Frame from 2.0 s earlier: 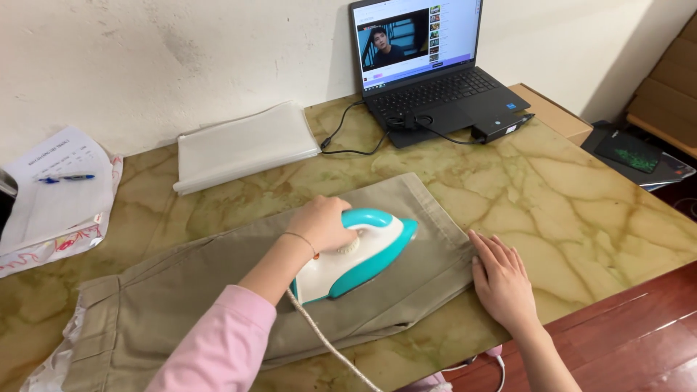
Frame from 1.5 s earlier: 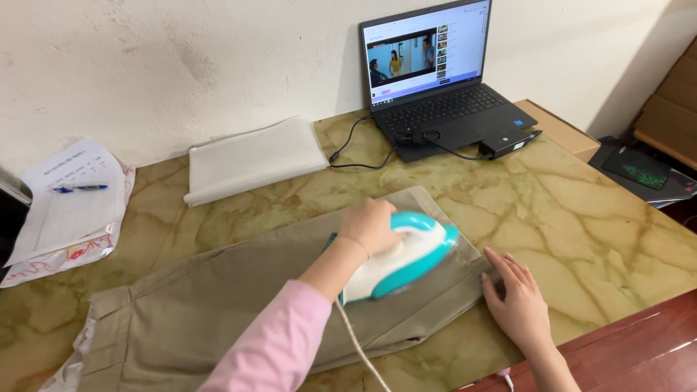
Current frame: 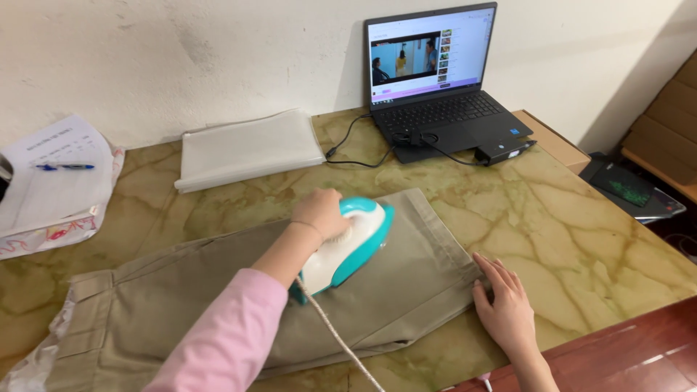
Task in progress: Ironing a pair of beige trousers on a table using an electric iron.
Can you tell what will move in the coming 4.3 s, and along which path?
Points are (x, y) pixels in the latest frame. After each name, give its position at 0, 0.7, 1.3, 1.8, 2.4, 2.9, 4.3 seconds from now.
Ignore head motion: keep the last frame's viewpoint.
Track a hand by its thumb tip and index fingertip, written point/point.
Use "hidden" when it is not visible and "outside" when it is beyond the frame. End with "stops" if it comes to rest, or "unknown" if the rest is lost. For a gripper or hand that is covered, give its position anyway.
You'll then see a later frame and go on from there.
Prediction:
teal and white electric iron: (343, 246) (356, 265) (347, 271) (328, 255) (326, 253) (329, 281) (353, 257)
left hand: (348, 221)/(338, 217) (361, 249)/(352, 244) (355, 253)/(347, 246) (340, 229)/(324, 226) (336, 230)/(322, 216) (333, 258)/(324, 249) (355, 236)/(346, 229)
right hand: (480, 288)/(475, 256) (481, 290)/(474, 260) (481, 288)/(468, 262) (480, 290)/(467, 265) stops

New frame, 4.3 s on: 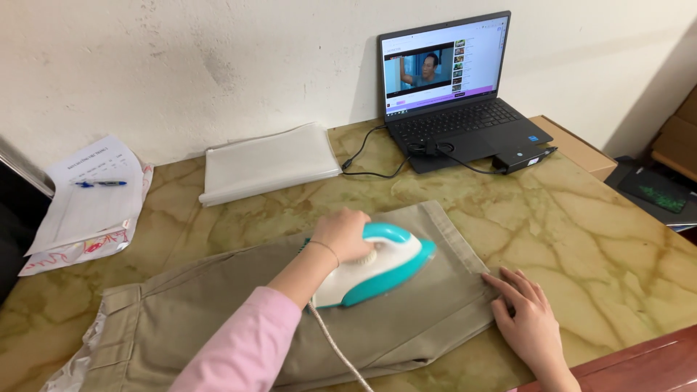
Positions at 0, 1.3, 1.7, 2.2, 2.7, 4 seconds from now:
teal and white electric iron: (368, 266) (373, 266) (372, 261) (367, 254) stops
left hand: (370, 244)/(361, 237) (379, 243)/(368, 237) (375, 242)/(365, 234) (370, 235)/(364, 227) (371, 221)/(361, 223) (378, 226)/(368, 224)

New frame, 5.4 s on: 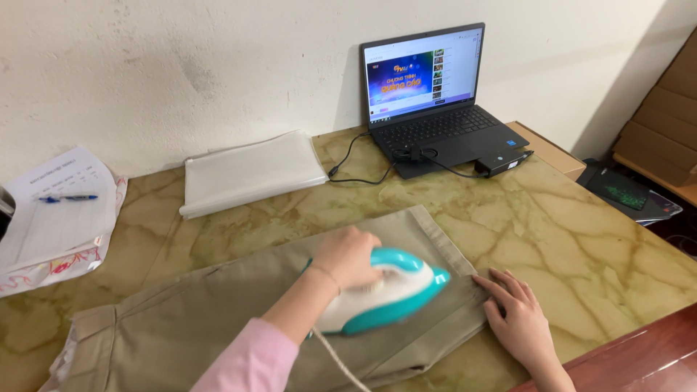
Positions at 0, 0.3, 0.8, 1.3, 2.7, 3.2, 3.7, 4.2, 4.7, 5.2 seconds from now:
teal and white electric iron: (379, 292) (367, 277) (380, 314) (360, 277) (352, 266) (380, 320) (364, 299) (368, 282) (330, 322) (274, 275)
left hand: (382, 271)/(369, 264) (366, 253)/(357, 248) (383, 291)/(366, 283) (364, 260)/(355, 251) (358, 240)/(347, 234) (379, 296)/(371, 288) (368, 275)/(358, 268) (370, 258)/(360, 249) (332, 295)/(314, 292) (275, 251)/(264, 249)
right hand: (492, 301)/(476, 277) (493, 303)/(476, 278) (491, 302)/(476, 278) (490, 301)/(475, 277) (490, 302)/(474, 278) (490, 304)/(473, 279) (490, 302)/(473, 276) (494, 303)/(474, 277) (493, 303)/(475, 277) (480, 301)/(463, 270)

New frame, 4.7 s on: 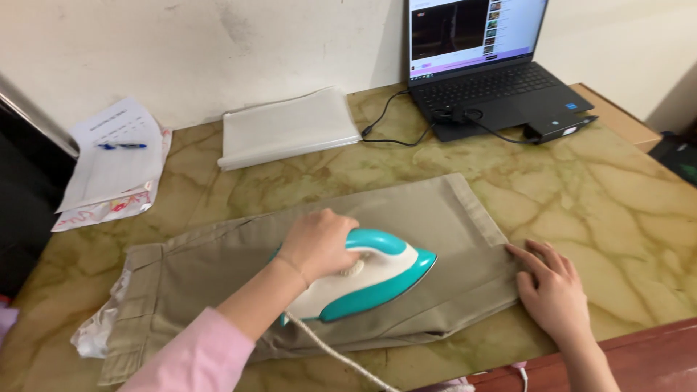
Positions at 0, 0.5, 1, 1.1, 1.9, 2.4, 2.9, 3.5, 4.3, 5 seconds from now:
teal and white electric iron: (357, 277) (305, 228) (386, 239) (384, 224) (329, 226) (345, 260) (355, 281) (357, 281) (356, 286) (352, 264)
left hand: (361, 251)/(343, 247) (307, 206)/(296, 203) (392, 215)/(379, 206) (389, 197)/(377, 190) (329, 206)/(327, 196) (338, 241)/(335, 232) (351, 262)/(355, 244) (354, 260)/(358, 244) (352, 263)/(352, 251) (342, 245)/(342, 231)
right hand: (528, 276)/(511, 248) (513, 272)/(498, 239) (463, 264)/(474, 228) (481, 267)/(489, 232) (456, 211)/(464, 193) stops

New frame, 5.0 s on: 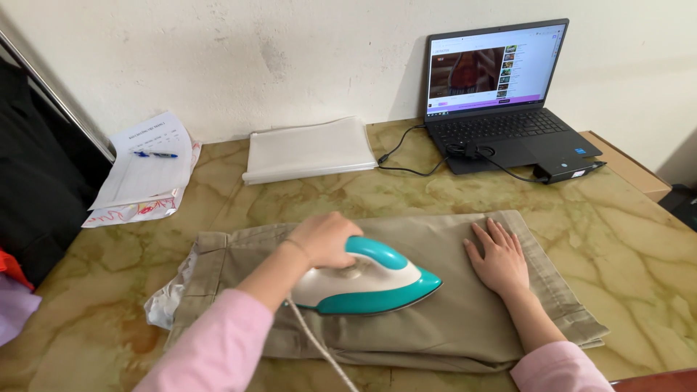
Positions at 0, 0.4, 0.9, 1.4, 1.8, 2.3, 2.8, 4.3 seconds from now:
teal and white electric iron: (360, 279) (342, 253) (346, 253) (353, 260) (362, 267) (354, 253) (349, 250) (392, 262)
left hand: (353, 259)/(353, 246) (344, 229)/(332, 226) (346, 230)/(334, 228) (346, 238)/(343, 236) (357, 248)/(355, 237) (356, 233)/(344, 225) (350, 230)/(340, 226) (392, 245)/(389, 234)

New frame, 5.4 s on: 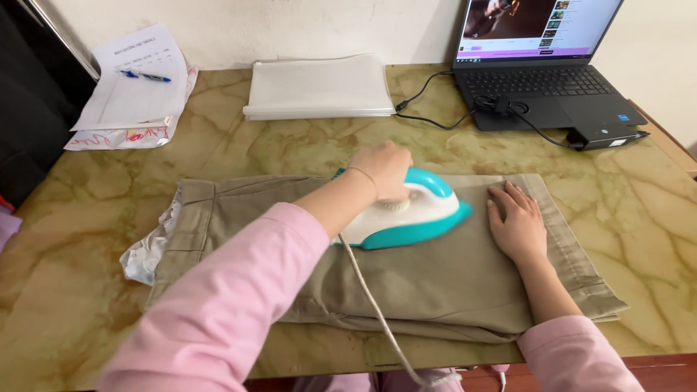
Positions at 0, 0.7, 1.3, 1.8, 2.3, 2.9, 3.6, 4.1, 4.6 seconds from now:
teal and white electric iron: (400, 210) (413, 236) (420, 233) (405, 226) (288, 231) (321, 229) (332, 234) (344, 229) (350, 230)
left hand: (402, 194)/(402, 181) (411, 218)/(413, 200) (418, 216)/(421, 198) (411, 205)/(404, 191) (284, 215)/(276, 210) (320, 212)/(313, 199) (326, 215)/(318, 206) (351, 211)/(330, 200) (353, 212)/(339, 201)

